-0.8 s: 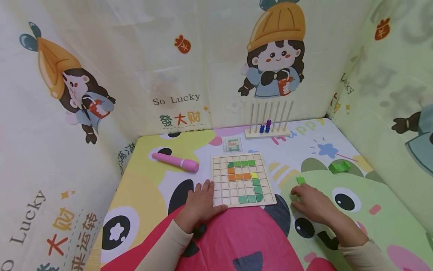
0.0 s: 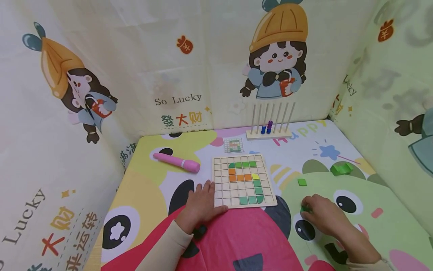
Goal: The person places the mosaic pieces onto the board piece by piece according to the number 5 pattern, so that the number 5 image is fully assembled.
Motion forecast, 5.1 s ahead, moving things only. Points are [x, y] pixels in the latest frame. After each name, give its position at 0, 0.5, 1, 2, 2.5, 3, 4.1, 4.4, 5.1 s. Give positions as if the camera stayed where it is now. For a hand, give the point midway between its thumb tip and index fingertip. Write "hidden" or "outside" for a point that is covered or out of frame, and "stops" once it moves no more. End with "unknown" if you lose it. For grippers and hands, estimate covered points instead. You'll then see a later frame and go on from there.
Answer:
dark green quarter-circle mosaic piece: [306, 209] [304, 208] [293, 201] [246, 191] [238, 193] [234, 199] [247, 210] stops
right hand: [305, 213] [303, 214] [291, 206] [246, 195] [237, 197] [235, 200] [232, 199] [240, 201] [252, 217]

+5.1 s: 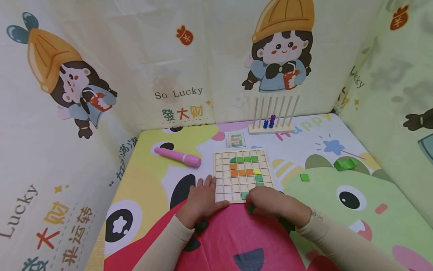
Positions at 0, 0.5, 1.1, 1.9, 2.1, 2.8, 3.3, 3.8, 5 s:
dark green quarter-circle mosaic piece: [251, 209] [250, 205] [238, 188] [235, 195] stops
light green square mosaic piece: [304, 177] [304, 177] [304, 177] [304, 177] [304, 177] [304, 177] [304, 177] hidden [286, 178]
right hand: [253, 214] [251, 212] [236, 196] [235, 196] [235, 197] [236, 197] [249, 185] [291, 177] [286, 181]

